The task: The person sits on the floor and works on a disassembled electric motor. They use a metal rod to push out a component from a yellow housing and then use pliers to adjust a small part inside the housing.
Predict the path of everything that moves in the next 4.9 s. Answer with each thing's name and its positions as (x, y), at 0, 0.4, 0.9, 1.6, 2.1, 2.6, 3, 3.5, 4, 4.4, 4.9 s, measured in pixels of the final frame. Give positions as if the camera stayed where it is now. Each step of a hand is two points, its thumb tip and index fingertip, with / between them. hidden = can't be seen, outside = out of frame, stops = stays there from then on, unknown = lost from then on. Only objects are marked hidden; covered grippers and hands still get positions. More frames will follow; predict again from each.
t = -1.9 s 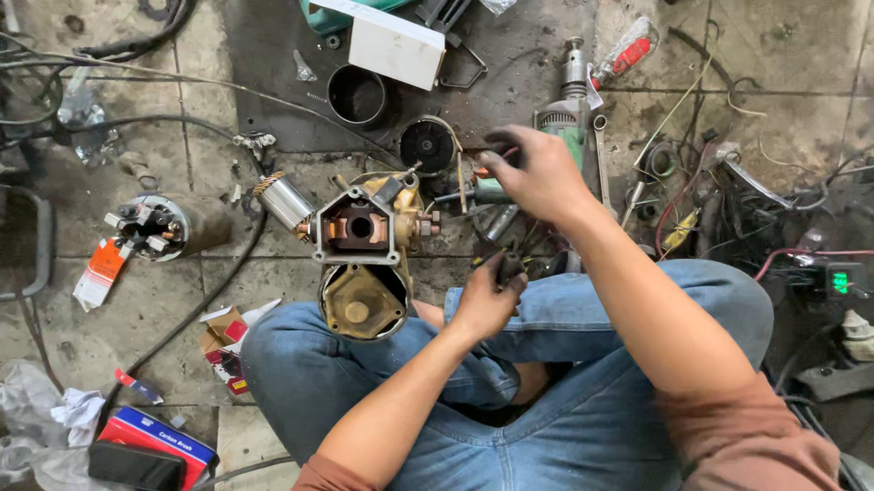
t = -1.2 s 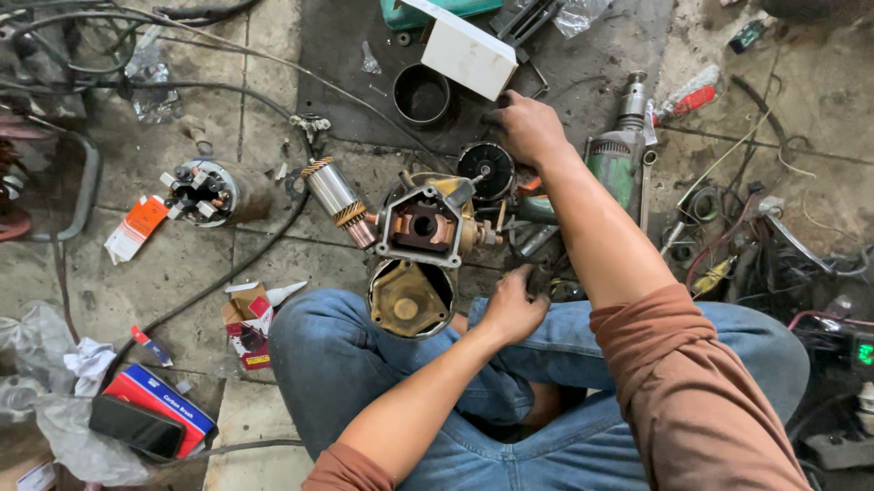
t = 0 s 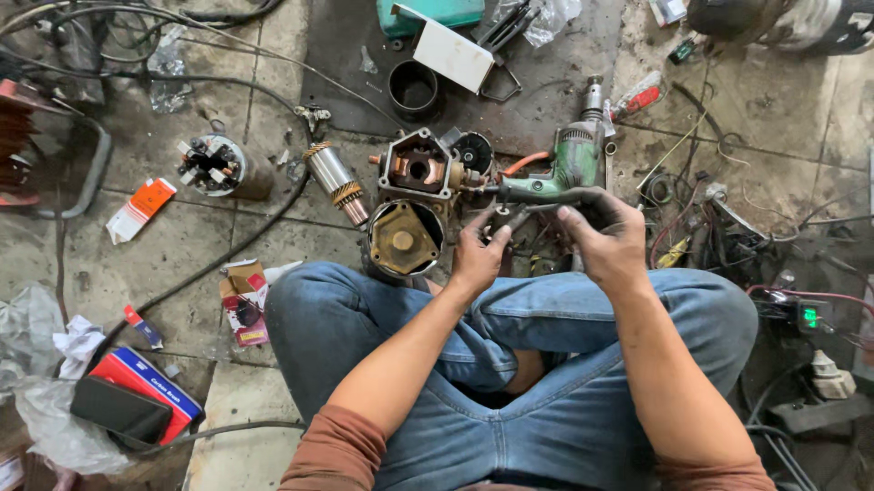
yellow round motor end cap: (471, 153) (471, 153) (471, 153) (471, 153) (471, 153) (471, 153) (471, 153) (471, 153) (471, 153) (471, 153) (511, 136)
solenoid plunger with copper disc: (497, 218) (511, 224) (514, 225) (518, 224) (505, 214) (532, 208) (452, 164) (418, 164) stops
left hand: (509, 229)/(504, 209) (521, 235)/(517, 214) (522, 238)/(518, 216) (525, 236)/(522, 213) (517, 232)/(511, 198) (522, 240)/(503, 195) (521, 256)/(509, 228) (516, 254)/(505, 234) (519, 239)/(516, 228) (518, 242)/(505, 227) (518, 233)/(506, 220)
right hand: (566, 211)/(568, 199) (582, 190)/(583, 186) (582, 192)/(583, 186) (552, 208)/(555, 203) (511, 230)/(517, 204) (530, 217)/(535, 202) (439, 188)/(446, 159) (401, 186)/(403, 148) (508, 218)/(510, 199) (490, 188)/(485, 157) (534, 140)/(538, 142)

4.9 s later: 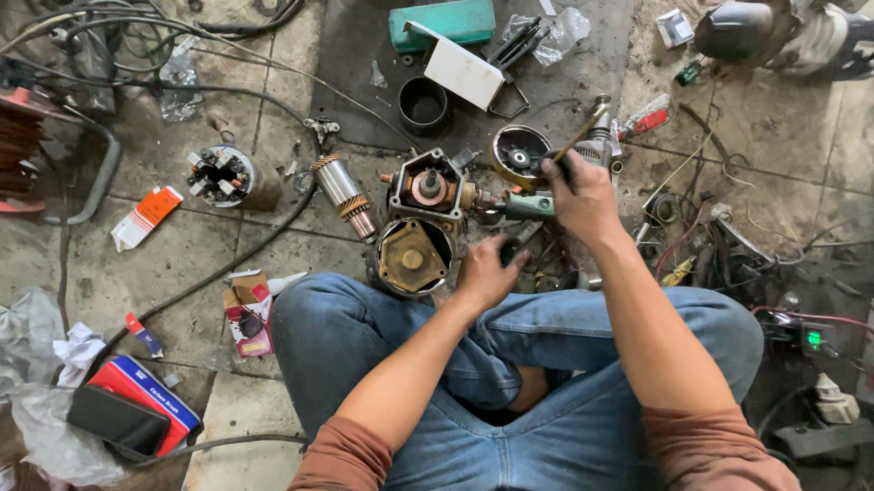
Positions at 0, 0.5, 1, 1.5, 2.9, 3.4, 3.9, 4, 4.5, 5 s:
yellow round motor end cap: (520, 154) (563, 265) (553, 243) (512, 286) (493, 265) (496, 283) (502, 275) (504, 280) (512, 279) (494, 250)
long metal through bolt: (579, 134) (615, 212) (612, 185) (638, 262) (625, 297) (637, 337) (629, 312) (630, 315) (590, 263) (559, 255)
left hand: (527, 253)/(514, 238) (540, 269)/(547, 250) (528, 255)/(522, 212) (554, 364)/(512, 254) (475, 303)/(509, 270) (472, 344)/(521, 268) (488, 328)/(523, 254) (495, 340)/(519, 258) (528, 344)/(511, 238) (518, 336)/(446, 216)
right hand: (546, 162)/(550, 164) (622, 208)/(599, 211) (605, 242)/(593, 222) (597, 341)/(583, 290) (512, 371)/(498, 291) (520, 336)/(511, 320) (514, 346)/(506, 320) (513, 343)/(511, 326) (623, 295)/(640, 277) (568, 285)/(557, 270)

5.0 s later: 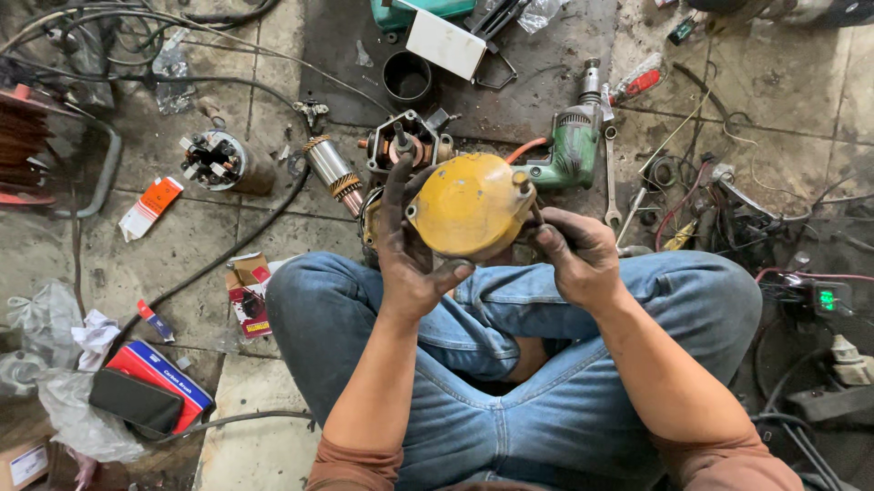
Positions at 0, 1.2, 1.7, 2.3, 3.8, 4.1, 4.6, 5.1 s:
yellow round motor end cap: (468, 206) (481, 215) (508, 237) (487, 230) (489, 236) stops
long metal through bolt: (530, 205) (540, 216) (544, 218) (557, 205) (522, 209) (516, 211) stops
left hand: (473, 269)/(404, 162) (495, 264)/(461, 165) (517, 286)/(510, 190) (501, 274)/(483, 183) (501, 284)/(487, 188) (501, 284)/(491, 189) (504, 277)/(485, 183) (518, 280)/(485, 183)
right hand: (539, 233)/(530, 220) (537, 240)/(554, 213) (565, 239)/(570, 205) (616, 222)/(634, 197) (577, 227)/(592, 213) (603, 214)/(604, 238) (597, 205)/(601, 205) (615, 186)/(592, 192)

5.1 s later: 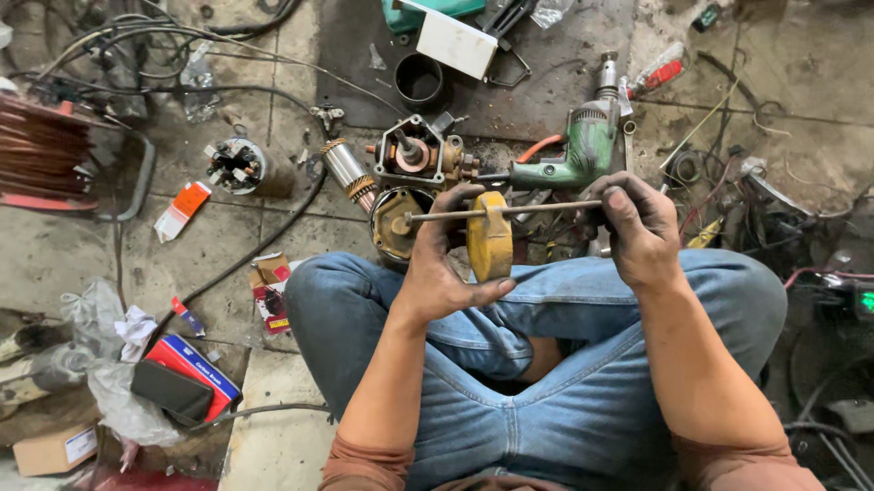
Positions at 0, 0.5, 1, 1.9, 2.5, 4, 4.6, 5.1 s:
yellow round motor end cap: (489, 239) (398, 281) (549, 283) (576, 264) (635, 212) (662, 176) (617, 226) (398, 231)
long metal through bolt: (511, 210) (429, 247) (585, 233) (594, 226) hidden (580, 195) (525, 245) hidden
brass pentagonal cover plate: (397, 225) (397, 225) (397, 225) (397, 225) (397, 225) (510, 207) hidden hidden
left hand: (512, 285)/(479, 190) (433, 318)/(366, 235) (569, 329)/(510, 225) (608, 324)/(524, 202) (399, 243)/(374, 213) (540, 224)/(525, 196) (288, 175)/(300, 173) (303, 169)/(318, 177)
right hand: (613, 190)/(592, 195) (636, 193)/(614, 196) (571, 268)/(560, 239) (611, 252)/(596, 226) (702, 178)/(661, 165) (739, 149)/(688, 128) (675, 200)/(627, 174) (440, 210)/(427, 171)

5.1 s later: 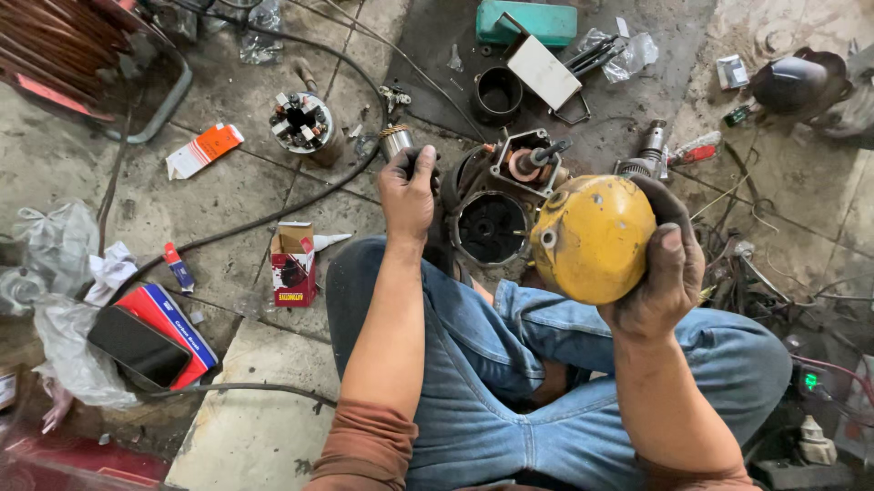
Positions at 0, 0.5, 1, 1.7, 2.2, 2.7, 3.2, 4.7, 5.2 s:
yellow round motor end cap: (594, 239) (568, 218) (546, 210) (556, 213) (557, 208) (557, 200) (559, 196) (684, 285) (625, 253)
long metal through bolt: hidden hidden hidden hidden hidden hidden hidden (749, 312) (691, 263)
left hand: (429, 150)/(436, 161) (434, 151)/(440, 162) (435, 147)/(442, 156) (446, 142)/(449, 149) (452, 140)/(455, 148) (453, 143)/(455, 150) (450, 144)/(454, 154) (691, 332)/(724, 246) (649, 276)/(635, 215)
right hand: (679, 232)/(641, 191) (644, 225)/(617, 181) (610, 230)/(599, 181) (613, 240)/(601, 186) (615, 231)/(600, 186) (615, 227)/(595, 177) (612, 230)/(589, 180) (696, 309)/(722, 272) (761, 294)/(783, 268)

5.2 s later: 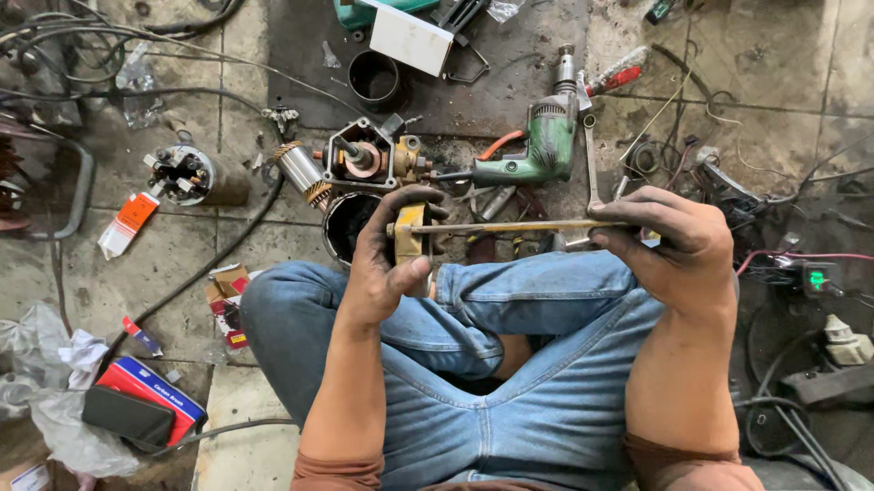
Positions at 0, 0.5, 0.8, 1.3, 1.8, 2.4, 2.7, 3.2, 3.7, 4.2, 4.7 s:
yellow round motor end cap: (412, 243) (410, 244) (413, 243) (423, 247) (429, 250) (426, 248) (429, 251) (427, 254) (429, 248) stops
long metal through bolt: (512, 226) (507, 229) (503, 232) (476, 242) (460, 245) (452, 242) (450, 245) (446, 252) (445, 225) stops
left hand: (428, 265)/(428, 194) (428, 264)/(428, 193) (431, 267)/(433, 196) (443, 278)/(443, 201) (452, 283)/(452, 208) (449, 279)/(449, 203) (459, 283)/(453, 202) (458, 293)/(444, 207) (457, 284)/(439, 185) stops
right hand: (595, 239)/(601, 206) (590, 237)/(600, 218) (583, 239)/(595, 218) (567, 247)/(566, 241) (537, 252)/(546, 233) (526, 257)/(533, 236) (527, 246)/(534, 231) (536, 233)/(543, 261) (506, 239)/(516, 223) (513, 242)/(519, 236) (505, 245)/(502, 229)

